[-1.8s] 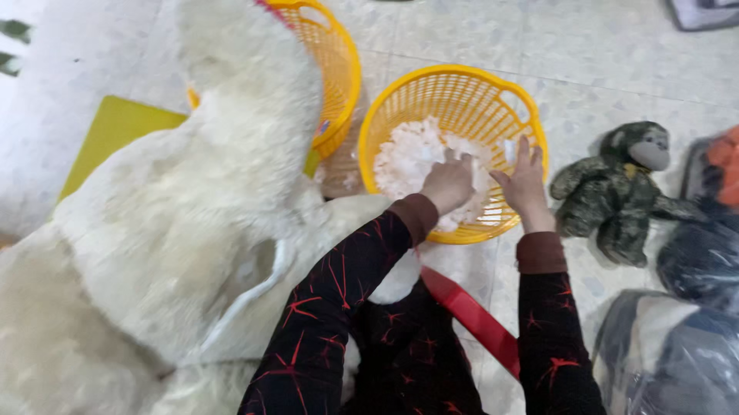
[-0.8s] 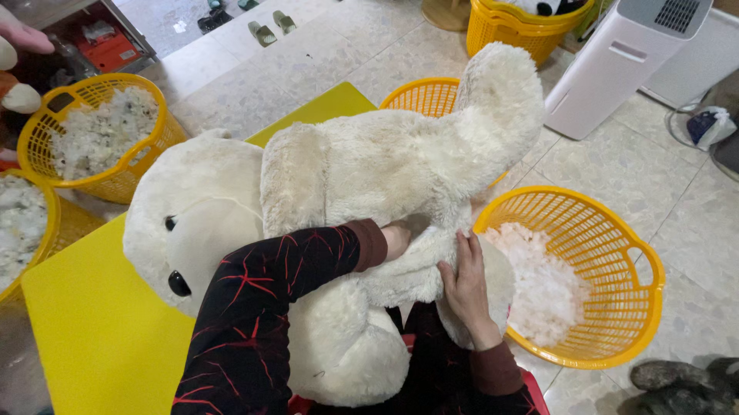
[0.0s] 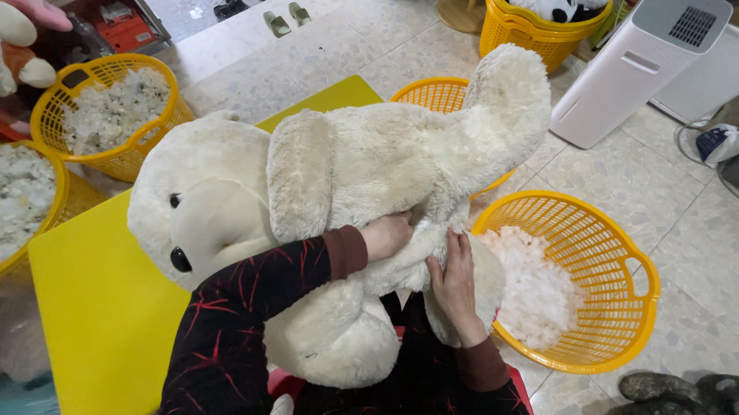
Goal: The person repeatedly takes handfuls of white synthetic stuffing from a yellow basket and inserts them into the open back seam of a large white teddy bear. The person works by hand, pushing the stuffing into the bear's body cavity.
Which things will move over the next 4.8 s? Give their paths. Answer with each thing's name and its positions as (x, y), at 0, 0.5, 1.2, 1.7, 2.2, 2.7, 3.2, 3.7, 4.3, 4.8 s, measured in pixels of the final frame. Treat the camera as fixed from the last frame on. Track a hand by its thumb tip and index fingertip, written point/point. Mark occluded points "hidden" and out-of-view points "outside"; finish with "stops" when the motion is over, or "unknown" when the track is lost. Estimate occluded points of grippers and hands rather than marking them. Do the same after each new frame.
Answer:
clump of white stuffing: hidden (431, 223) (493, 278) (603, 323) (693, 370) hidden hidden hidden hidden hidden
left hand: (395, 241)/(397, 237) (406, 233)/(404, 232) (473, 305)/(477, 295) (590, 329)/(601, 323) (568, 258)/(554, 256) (570, 298)/(578, 267) (402, 239)/(408, 237) (398, 236)/(406, 227) (409, 217)/(416, 204) (414, 239)/(416, 235)
right hand: (430, 260)/(453, 230) (424, 263)/(448, 231) (542, 282)/(518, 235) (619, 328)/(615, 316) (719, 373)/(690, 358) (566, 296)/(619, 282) (414, 272)/(434, 235) (419, 270)/(440, 233) (417, 266)/(439, 231) (420, 269)/(442, 237)

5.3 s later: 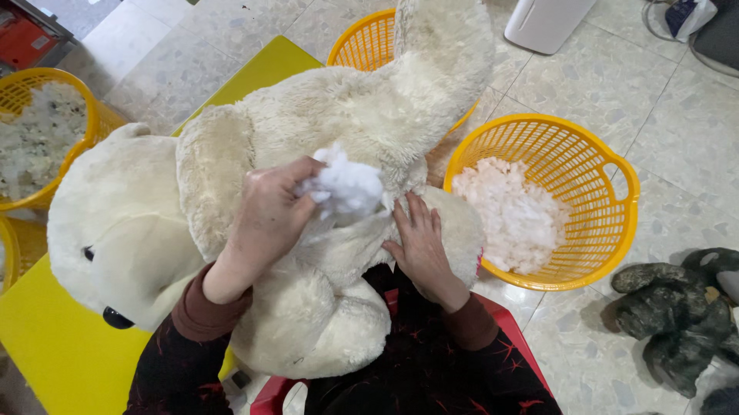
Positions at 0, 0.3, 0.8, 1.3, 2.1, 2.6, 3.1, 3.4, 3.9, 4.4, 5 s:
large white teddy bear: (289, 173) (286, 173) (286, 173) (286, 173) (286, 173) (286, 173) (286, 173) (286, 173) (286, 173) (286, 173) (287, 190)
clump of white stuffing: (344, 184) (380, 166) (639, 199) (560, 211) (620, 250) (694, 296) (662, 278) (714, 305) (625, 263) hidden hidden
left hand: (326, 193)/(331, 179) (354, 175)/(359, 163) (639, 232)/(645, 180) (557, 201)/(559, 201) (619, 230)/(617, 224) (599, 192)/(582, 171) (634, 261)/(639, 261) (594, 225)/(608, 205) (598, 244)/(607, 239) (502, 228)/(507, 209) (353, 225)/(352, 218)
right hand: (386, 245)/(397, 204) (420, 242)/(442, 194) (644, 241)/(661, 226) (658, 245)/(667, 238) (628, 258)/(641, 251) (712, 300)/(725, 299) (680, 285)/(696, 291) (729, 305)/(736, 307) (651, 269)/(645, 264) (568, 235)/(612, 203) (389, 256)/(391, 216)

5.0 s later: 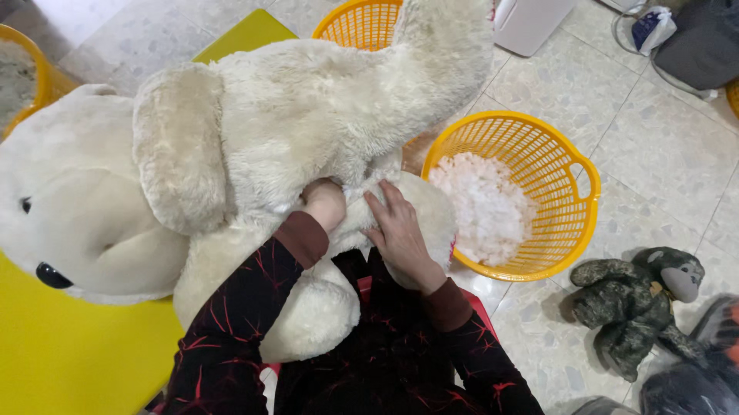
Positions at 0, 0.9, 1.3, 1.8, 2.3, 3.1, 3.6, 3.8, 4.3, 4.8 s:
large white teddy bear: (266, 161) (271, 161) (261, 145) (261, 145) (261, 145) (261, 145) (261, 145) (261, 145) (274, 158) (278, 146)
clump of white stuffing: hidden (309, 190) (365, 192) (509, 233) (521, 213) (548, 241) (618, 207) hidden hidden hidden
left hand: (331, 203)/(330, 196) (308, 196)/(306, 176) (357, 198)/(356, 176) (526, 225)/(533, 216) (513, 213)/(514, 208) (534, 215)/(531, 222) (555, 182)/(549, 135) (529, 241)/(539, 191) (350, 171)/(351, 170) (365, 152)/(362, 128)
right hand: (364, 232)/(368, 192) (366, 231)/(373, 188) (418, 231)/(443, 182) (543, 240)/(549, 218) (575, 207)/(574, 198) (584, 239)/(579, 231) (628, 217)/(657, 208) (549, 230)/(592, 207) (384, 217)/(400, 186) (394, 169)/(399, 133)

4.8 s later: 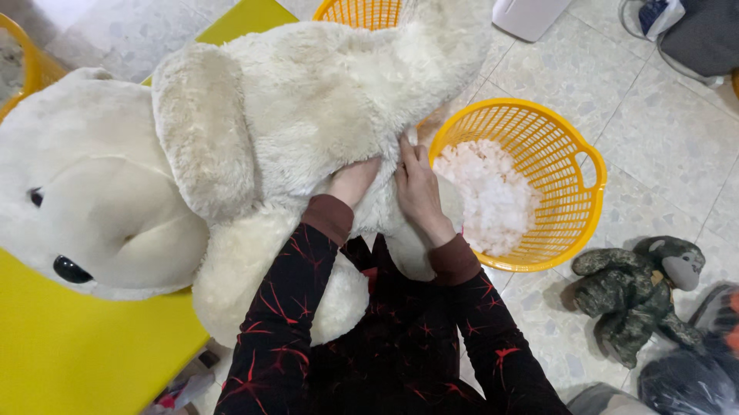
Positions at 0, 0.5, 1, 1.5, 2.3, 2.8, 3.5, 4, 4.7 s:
clump of white stuffing: hidden (354, 187) (367, 202) (569, 197) (550, 209) (502, 199) (558, 216) (602, 261) (583, 221)
left hand: (369, 149)/(366, 126) (336, 198)/(345, 189) (356, 225)/(344, 218) (546, 203)/(533, 179) (551, 187)/(541, 188) (490, 202)/(483, 179) (547, 193)/(539, 198) (564, 214)/(559, 214) (536, 220)/(542, 187)
right hand: (399, 166)/(405, 130) (399, 165)/(404, 133) (427, 224)/(422, 159) (579, 200)/(584, 194) (579, 215)/(568, 227) (567, 214)/(582, 209) (589, 241)/(593, 239) (613, 260)/(621, 256) (569, 233)/(627, 218)

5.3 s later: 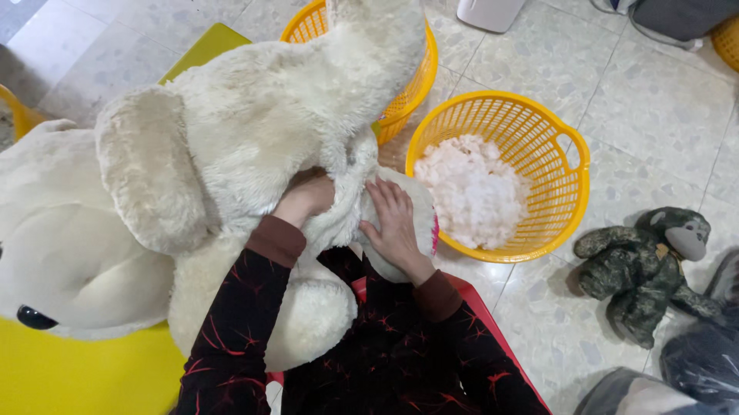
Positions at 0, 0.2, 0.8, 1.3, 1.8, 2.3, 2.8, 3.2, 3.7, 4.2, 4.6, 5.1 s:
clump of white stuffing: hidden hidden hidden (287, 207) (435, 198) (460, 196) (498, 173) hidden hidden hidden hidden hidden
left hand: (338, 192)/(337, 190) (330, 176)/(328, 178) (338, 173)/(332, 150) (288, 223)/(283, 209) (426, 193)/(435, 209) (450, 182)/(471, 181) (487, 174)/(481, 166) (479, 207)/(476, 167) (328, 200)/(332, 187) (329, 174)/(333, 159) (319, 174)/(324, 156) (300, 209)/(306, 205)
right hand: (358, 223)/(368, 182) (362, 219)/(382, 176) (365, 161)/(363, 156) (370, 158)/(372, 144) (471, 187)/(469, 184) (548, 194)/(574, 174) (591, 235)/(596, 232) (520, 220)/(565, 187) (359, 233)/(373, 184) (357, 227)/(372, 183) (364, 228)/(374, 187) (364, 226)/(373, 186)

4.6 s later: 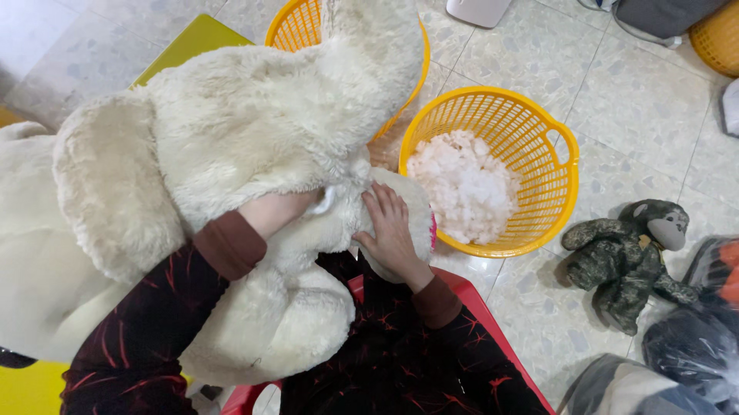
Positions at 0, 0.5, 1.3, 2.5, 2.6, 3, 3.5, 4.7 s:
large white teddy bear: (219, 173) (227, 168) (217, 163) (217, 163) (217, 163) (217, 163) (217, 163) (236, 168)
clump of white stuffing: hidden (312, 205) (433, 202) (499, 214) (468, 214) (468, 211) (497, 215) hidden
left hand: (309, 181)/(314, 162) (290, 225)/(297, 220) (429, 212)/(432, 199) (479, 217)/(474, 223) (467, 208)/(472, 219) (467, 206)/(476, 214) (493, 216)/(500, 215) (319, 192)/(323, 179)
right hand: (355, 236)/(366, 193) (355, 233)/(365, 193) (444, 214)/(448, 205) (617, 216)/(611, 212) (623, 206)/(617, 199) (590, 213)/(583, 212) (504, 233)/(517, 208) (361, 176)/(359, 159)

